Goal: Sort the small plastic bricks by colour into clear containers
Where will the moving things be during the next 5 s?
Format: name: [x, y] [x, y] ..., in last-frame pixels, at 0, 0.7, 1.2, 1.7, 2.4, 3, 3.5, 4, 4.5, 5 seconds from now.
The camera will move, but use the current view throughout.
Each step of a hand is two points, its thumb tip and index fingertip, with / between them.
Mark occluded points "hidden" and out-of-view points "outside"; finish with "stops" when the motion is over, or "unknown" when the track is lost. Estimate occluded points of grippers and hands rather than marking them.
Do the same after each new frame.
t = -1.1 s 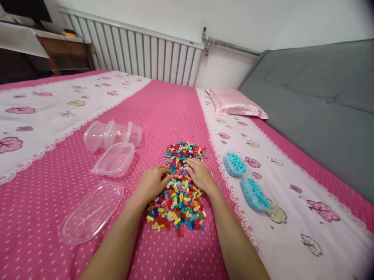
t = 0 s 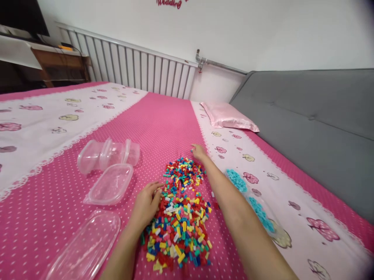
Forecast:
pile of mixed-colour plastic bricks: [178, 222] [179, 221] [182, 219] [181, 221] [182, 226] [182, 241] [179, 228] [183, 232] [184, 241] [182, 235]
left hand: [161, 189]/[164, 186] [166, 191]/[167, 183] [175, 199]/[177, 193] [167, 192]/[166, 187] [186, 200]/[181, 185] [180, 217]/[186, 214] [155, 194]/[155, 197] [182, 212]/[181, 201] [184, 227]/[186, 216] [184, 207]/[181, 192]
right hand: [194, 151]/[191, 146] [203, 163]/[204, 158] [198, 162]/[196, 159] unknown

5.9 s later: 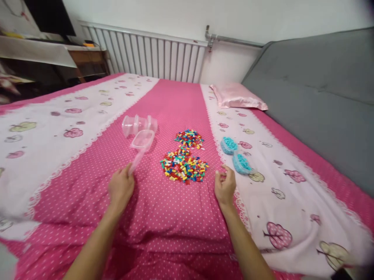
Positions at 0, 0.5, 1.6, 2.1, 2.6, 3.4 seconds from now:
clear container of turquoise bricks: [242, 163] [242, 163] [228, 167] [222, 183] [221, 183] [229, 178]
clear oval plastic lid: [139, 158] hidden [228, 161] [222, 178] [221, 178] [229, 174]
left hand: [133, 170]/[134, 165] [209, 199]/[211, 179] [198, 190]/[198, 182] [217, 173]/[214, 172] [217, 174]/[214, 175] [219, 164]/[216, 163]

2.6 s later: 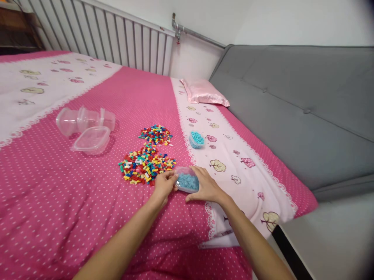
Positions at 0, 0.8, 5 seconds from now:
clear container of turquoise bricks: [187, 183] [193, 177] [200, 128]
clear oval plastic lid: [186, 178] [193, 173] [201, 126]
left hand: [181, 175]/[180, 175] [181, 165]/[180, 163] unknown
right hand: [187, 201]/[189, 167] [203, 171]/[198, 171] [187, 129]/[189, 123]

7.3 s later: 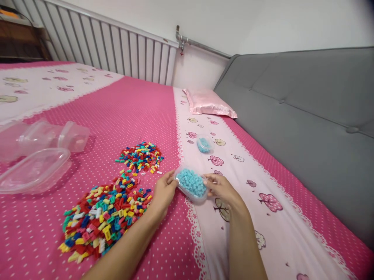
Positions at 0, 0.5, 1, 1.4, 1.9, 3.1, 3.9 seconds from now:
clear oval plastic lid: [191, 181] [193, 184] [192, 185] [191, 186] [191, 187] [196, 186] [193, 185]
left hand: [182, 180]/[180, 170] [182, 191]/[177, 184] [183, 196]/[177, 184] [182, 189]/[177, 180] [182, 184]/[181, 184] [185, 186]/[187, 188] [183, 180]/[188, 180]
right hand: [203, 181]/[200, 178] [202, 178]/[196, 175] [198, 173]/[201, 183] [196, 173]/[199, 182] [195, 173]/[197, 181] [201, 172]/[200, 176] [200, 169]/[196, 176]

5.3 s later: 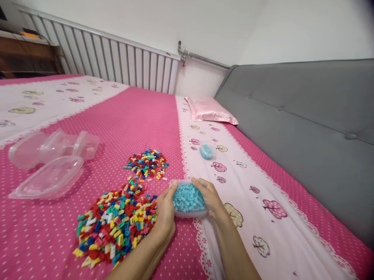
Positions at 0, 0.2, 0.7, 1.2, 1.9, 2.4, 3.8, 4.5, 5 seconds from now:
clear container of turquoise bricks: [189, 199] [188, 200] [188, 201] [190, 200] [194, 211] [192, 198] [193, 200] [197, 203] [198, 208]
clear oval plastic lid: [189, 196] [188, 196] [188, 198] [190, 197] [194, 208] [192, 196] [193, 198] [197, 201] [198, 205]
left hand: [177, 182]/[182, 188] [177, 183]/[182, 188] [177, 183]/[181, 187] [180, 184]/[183, 190] [187, 187]/[190, 197] [188, 187]/[191, 186] [191, 192]/[192, 193] [197, 195]/[197, 196] [197, 197]/[197, 199]
right hand: [193, 180]/[197, 190] [192, 180]/[197, 190] [192, 180]/[197, 190] [193, 181]/[194, 189] [194, 193]/[190, 202] [193, 181]/[187, 189] [197, 176]/[188, 186] [197, 176]/[195, 192] [198, 177]/[194, 191]

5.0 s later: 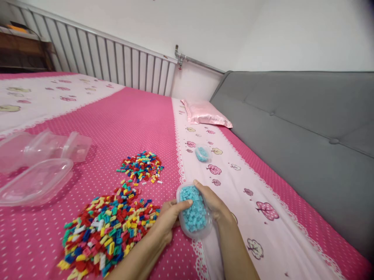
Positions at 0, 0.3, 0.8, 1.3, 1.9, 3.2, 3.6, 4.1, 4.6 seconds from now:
clear container of turquoise bricks: [193, 210] [194, 209] [194, 209] [192, 207] [176, 190] hidden [203, 144] stops
clear oval plastic lid: [193, 208] [194, 207] [194, 207] [192, 205] [176, 187] hidden [203, 141] stops
left hand: [193, 199]/[193, 201] [193, 201]/[194, 201] [193, 200]/[192, 201] [190, 198]/[190, 200] [180, 186]/[181, 186] [186, 192]/[185, 196] stops
right hand: [194, 179]/[190, 193] [193, 179]/[190, 192] [192, 179]/[190, 192] [193, 179]/[189, 185] [176, 203]/[181, 175] unknown

